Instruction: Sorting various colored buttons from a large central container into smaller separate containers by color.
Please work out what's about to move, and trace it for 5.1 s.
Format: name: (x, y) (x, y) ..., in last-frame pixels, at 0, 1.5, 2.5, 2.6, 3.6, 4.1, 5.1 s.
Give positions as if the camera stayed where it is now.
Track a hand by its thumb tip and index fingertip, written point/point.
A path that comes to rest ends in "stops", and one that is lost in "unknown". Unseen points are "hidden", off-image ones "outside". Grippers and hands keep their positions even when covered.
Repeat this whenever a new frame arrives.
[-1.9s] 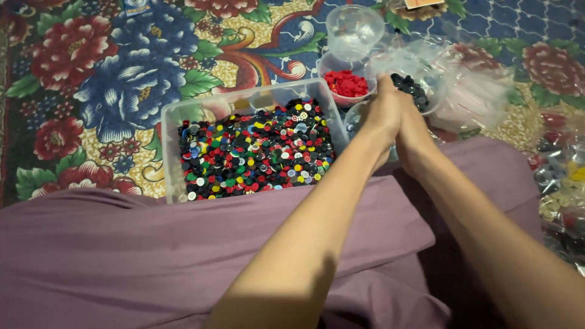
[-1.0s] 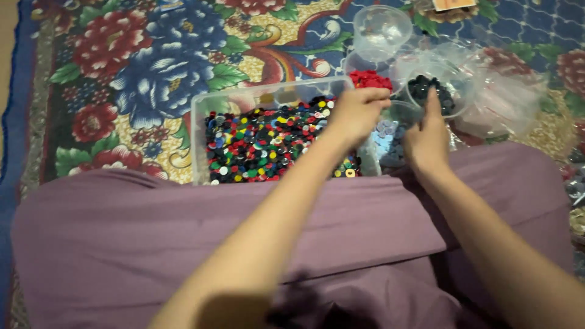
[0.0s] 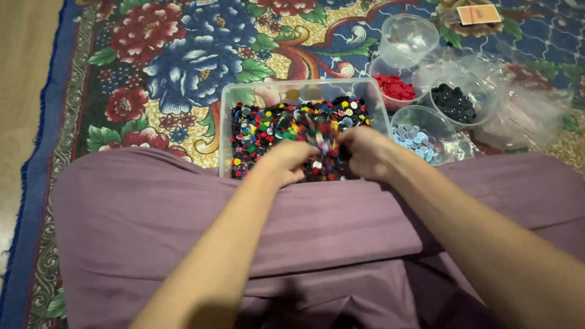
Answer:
left hand: (318, 150)/(314, 150) (298, 115)/(294, 116) (304, 139)/(303, 142) (304, 129)/(303, 134) (288, 140)/(284, 147) (252, 137)/(255, 136) (319, 167)/(315, 159)
right hand: (329, 139)/(321, 139) (344, 135)/(349, 137) (349, 141)/(339, 146) (349, 140)/(339, 143) (349, 137)/(344, 146) (342, 133)/(340, 147) (319, 154)/(320, 151)

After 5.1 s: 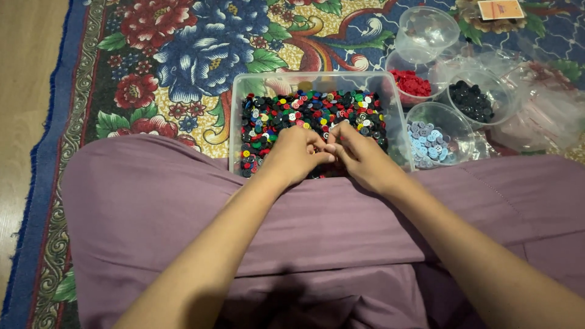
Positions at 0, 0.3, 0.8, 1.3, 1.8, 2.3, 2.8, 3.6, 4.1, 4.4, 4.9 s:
left hand: (328, 162)/(324, 153) (301, 128)/(296, 145) (255, 136)/(254, 130) (260, 131)/(257, 121) (326, 123)/(333, 130) (293, 140)/(296, 120) (285, 138)/(276, 121) (279, 169)/(270, 166) (281, 110)/(286, 110) (261, 156)/(257, 154) (284, 135)/(267, 119)
right hand: (329, 148)/(329, 145) (365, 119)/(357, 127) (366, 116)/(355, 118) (363, 117)/(354, 121) (376, 104)/(366, 129) (361, 128)/(365, 122) (354, 144)/(357, 128) (358, 161)/(373, 165) (368, 118)/(358, 115) (365, 157)/(375, 159) (366, 146)/(367, 138)

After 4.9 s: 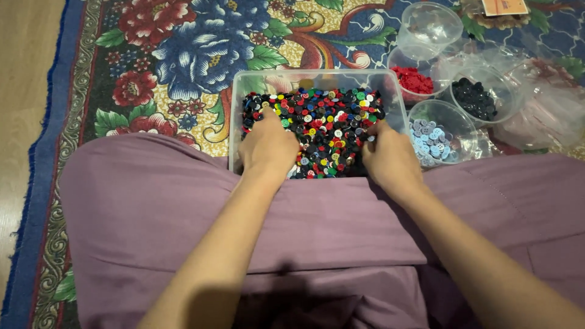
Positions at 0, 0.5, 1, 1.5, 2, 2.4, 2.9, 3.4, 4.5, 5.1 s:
left hand: (285, 133)/(268, 116) (289, 133)/(293, 117) (287, 129)/(288, 127) (295, 144)/(302, 143) (309, 141)/(307, 144) (302, 117)/(307, 123) (290, 99)/(289, 113) (287, 99)/(286, 113) (291, 115)/(300, 125) (300, 121)/(309, 129)
right hand: (369, 145)/(370, 136) (360, 145)/(356, 122) (358, 144)/(357, 131) (368, 143)/(367, 133) (368, 152)/(378, 160) (375, 157)/(388, 151) (380, 150)/(369, 142) (377, 117)/(379, 127) (365, 131)/(365, 129) (354, 144)/(340, 142)

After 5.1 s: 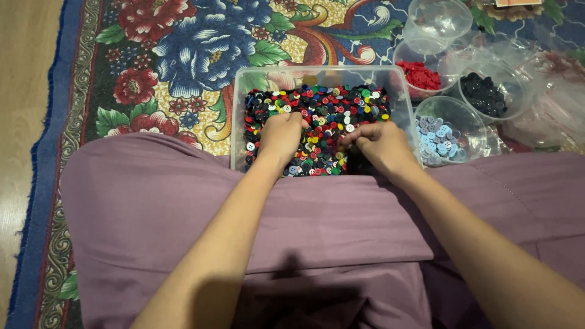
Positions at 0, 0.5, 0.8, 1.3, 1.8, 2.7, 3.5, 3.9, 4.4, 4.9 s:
left hand: (300, 120)/(309, 127) (298, 119)/(309, 128) (287, 120)/(296, 129) (268, 157)/(258, 152) (267, 168)/(263, 163) (288, 125)/(292, 128) (271, 159)/(269, 161) (305, 132)/(303, 142) (284, 165)/(275, 159) (295, 122)/(302, 122)
right hand: (356, 142)/(342, 140) (368, 140)/(366, 118) (361, 138)/(359, 124) (360, 138)/(353, 129) (372, 113)/(369, 134) (380, 106)/(364, 116) (368, 170)/(372, 165) (340, 128)/(335, 141) (377, 172)/(377, 167) (367, 110)/(358, 118)

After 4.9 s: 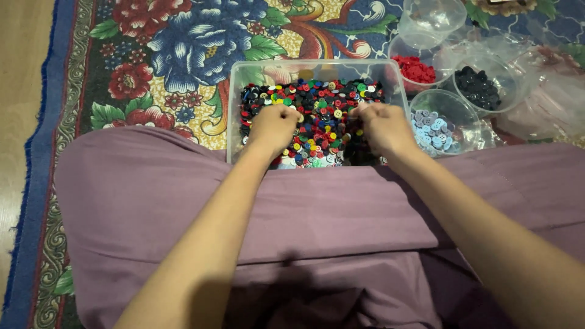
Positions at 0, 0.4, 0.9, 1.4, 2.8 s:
left hand: (294, 118)/(301, 118) (268, 124)/(263, 114) (296, 154)/(302, 155) (289, 141)/(298, 142) (302, 127)/(312, 113)
right hand: (364, 106)/(356, 114) (384, 111)/(380, 112) (365, 155)/(359, 150) (359, 155)/(366, 130) (338, 136)/(334, 127)

